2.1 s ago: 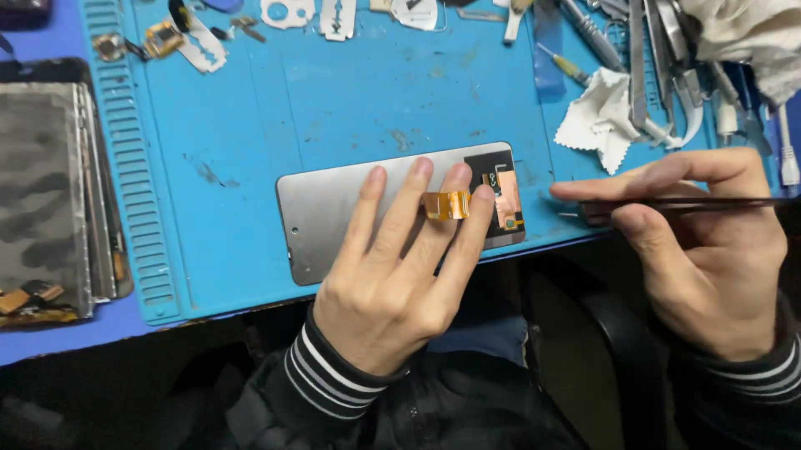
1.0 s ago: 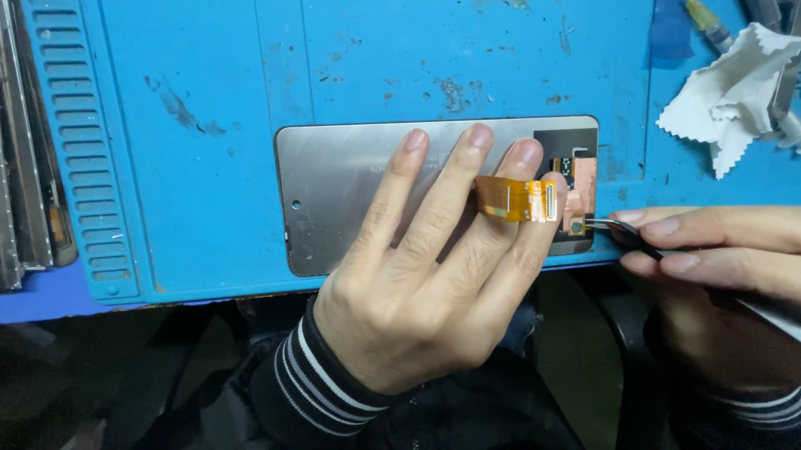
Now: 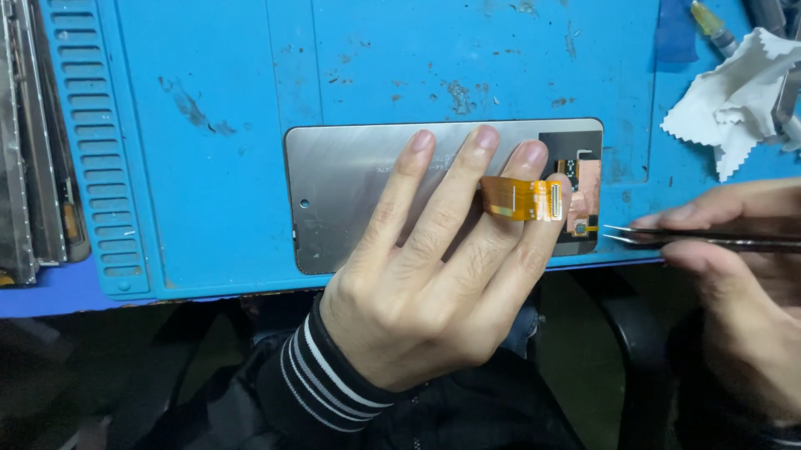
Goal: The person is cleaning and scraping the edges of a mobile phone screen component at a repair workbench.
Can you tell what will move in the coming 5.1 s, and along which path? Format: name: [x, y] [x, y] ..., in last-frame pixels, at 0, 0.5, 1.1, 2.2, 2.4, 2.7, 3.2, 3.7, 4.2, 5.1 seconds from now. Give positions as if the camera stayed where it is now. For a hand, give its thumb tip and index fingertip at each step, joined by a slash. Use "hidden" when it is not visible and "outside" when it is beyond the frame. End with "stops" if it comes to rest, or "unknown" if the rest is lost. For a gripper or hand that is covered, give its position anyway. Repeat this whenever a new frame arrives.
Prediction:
black curved tweezers: [713, 239] [708, 231] [711, 228] [704, 247] [707, 243] [701, 243] [703, 249] [705, 254] [701, 263] [697, 269]
right hand: [676, 245]/[683, 219] [661, 230]/[692, 217] [663, 232]/[690, 217] [658, 239]/[711, 217] [667, 240]/[680, 228] [658, 243]/[710, 219] [652, 236]/[667, 242] [657, 247]/[694, 230] [642, 249]/[707, 238] [636, 248]/[693, 253]

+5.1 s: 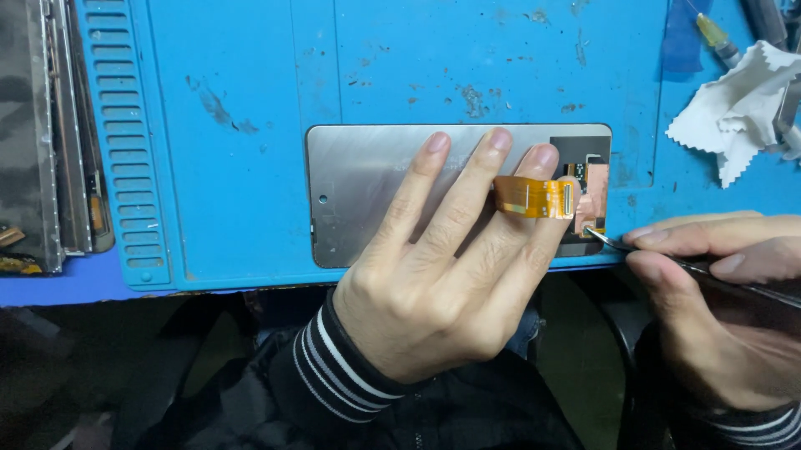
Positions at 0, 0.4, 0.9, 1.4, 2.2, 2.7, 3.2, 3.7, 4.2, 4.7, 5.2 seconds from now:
black curved tweezers: [703, 271] [702, 271] [707, 281] [702, 308] [710, 306] [699, 320] [713, 315] [706, 324] [704, 319] [700, 322] [709, 302]
right hand: [643, 249]/[700, 255] [641, 258]/[735, 249] [649, 261]/[736, 262] [632, 258]/[686, 275] [636, 266]/[718, 281] [629, 271]/[670, 308] [647, 273]/[721, 295] [636, 265]/[676, 300] [632, 278]/[693, 296] [629, 264]/[656, 296] [636, 260]/[698, 281]

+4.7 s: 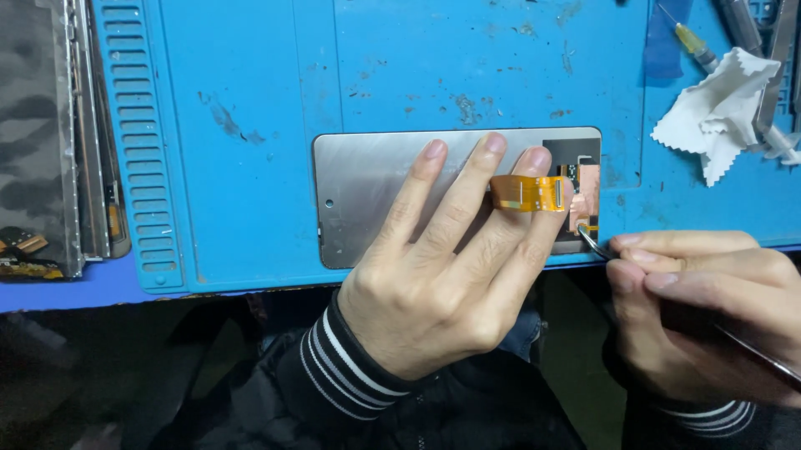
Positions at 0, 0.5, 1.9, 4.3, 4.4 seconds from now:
black curved tweezers: [695, 312] [701, 293] outside outside outside
phone screen with orange flex cable: [457, 196] [456, 198] [488, 163] stops
right hand: [623, 258]/[650, 289] [629, 254]/[688, 272] outside outside unknown

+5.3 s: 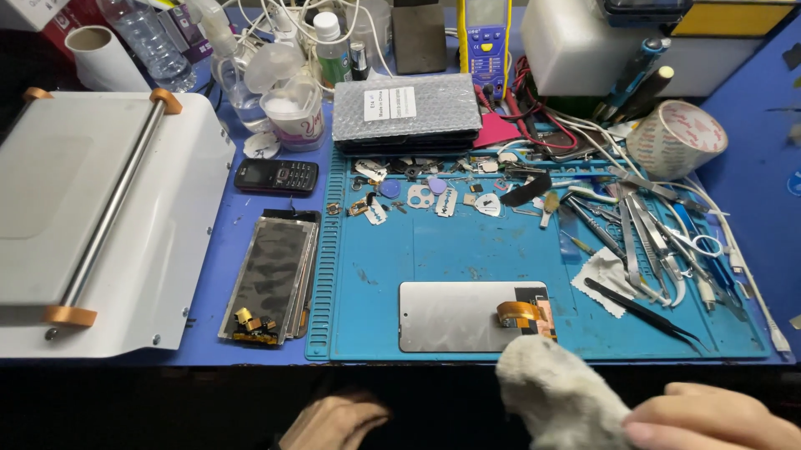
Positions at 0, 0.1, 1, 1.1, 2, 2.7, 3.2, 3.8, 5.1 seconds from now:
grey-white cleaning rag: [559, 396] [518, 424] [491, 428] [493, 427] [550, 439] [620, 435] [623, 354] [582, 354] [582, 354]
left hand: [369, 424]/[384, 418] [399, 439]/[427, 422] [473, 372]/[497, 394] [476, 375]/[500, 376] [521, 404]/[498, 406] outside/[592, 442] [524, 340]/[524, 328] [513, 337]/[514, 329] [513, 340]/[512, 334]
right hand: outside/[643, 440] outside/[566, 435] [555, 417]/[532, 406] [551, 428]/[518, 408] outside/[576, 448] outside/[644, 441] [621, 380]/[601, 350] [609, 381]/[568, 352] [614, 379]/[577, 355]

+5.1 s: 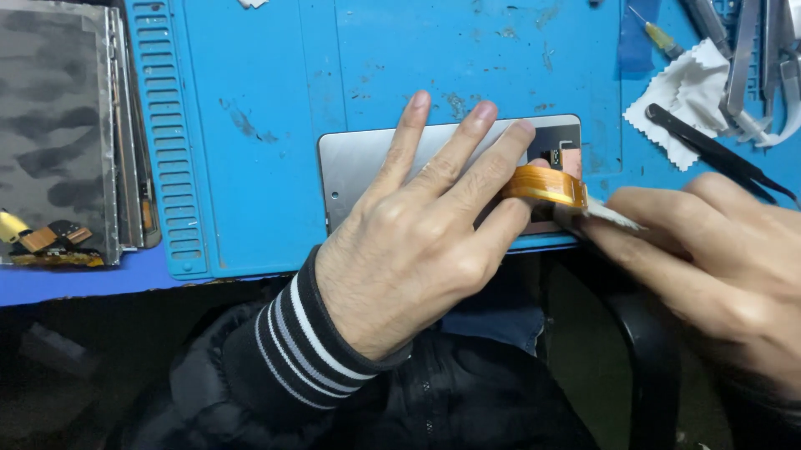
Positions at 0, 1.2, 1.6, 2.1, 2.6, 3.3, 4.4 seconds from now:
grey-white cleaning rag: [598, 215] [558, 194] [555, 192] [569, 192] [571, 214] [580, 213] [582, 188]
phone screen with orange flex cable: [452, 183] [452, 174] [467, 184] [475, 178] [468, 179] [487, 177] [484, 171]
left hand: [503, 215]/[503, 207] [499, 243]/[496, 200] [502, 261]/[505, 215] [503, 257]/[511, 210] [497, 254]/[528, 203] [523, 241]/[511, 217] [508, 257]/[512, 219]
right hand: [643, 260]/[594, 223] [595, 222]/[571, 199] [586, 225]/[571, 209] [607, 237]/[587, 215] [627, 262]/[599, 219] [629, 251]/[599, 213] [629, 215]/[606, 181]

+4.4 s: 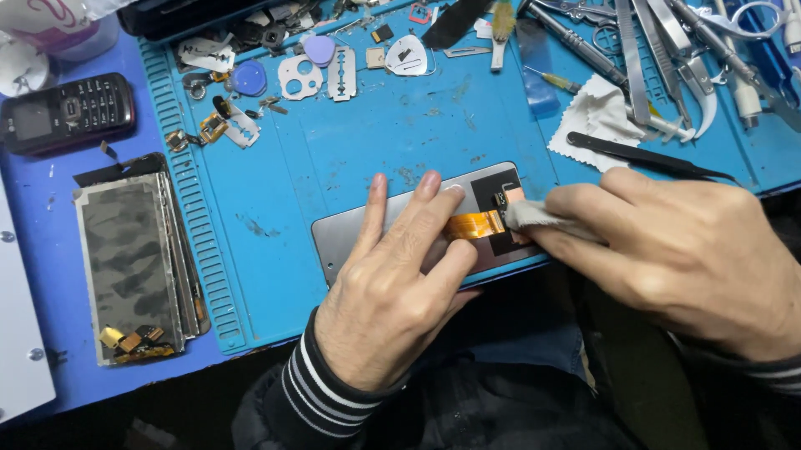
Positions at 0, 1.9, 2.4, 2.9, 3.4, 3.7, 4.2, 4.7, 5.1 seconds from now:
black curved tweezers: [648, 159] [648, 159] [596, 154] [604, 167] [641, 150] [550, 116] [550, 136] [539, 133] [549, 147]
grey-white cleaning rag: [536, 217] hidden [674, 67] [674, 67] [674, 67] [674, 67] hidden hidden hidden
phone screen with orange flex cable: [423, 230] [428, 226] [408, 239] [410, 231] [401, 236] [399, 236] [404, 227] [407, 232] [406, 235]
left hand: [469, 292]/[454, 263] [497, 290]/[480, 256] [524, 267]/[554, 256] [465, 256]/[456, 241] [499, 258]/[487, 192] [482, 250]/[483, 194] [482, 233]/[491, 190] [485, 258]/[487, 192] [482, 262]/[483, 194]
right hand: [564, 237]/[537, 213] [719, 55]/outside [631, 205]/[624, 171] [641, 219]/[633, 183] [677, 178]/[652, 168] [587, 178]/[603, 151] [564, 194]/[572, 185] [549, 202]/[560, 179] [547, 212]/[548, 205]

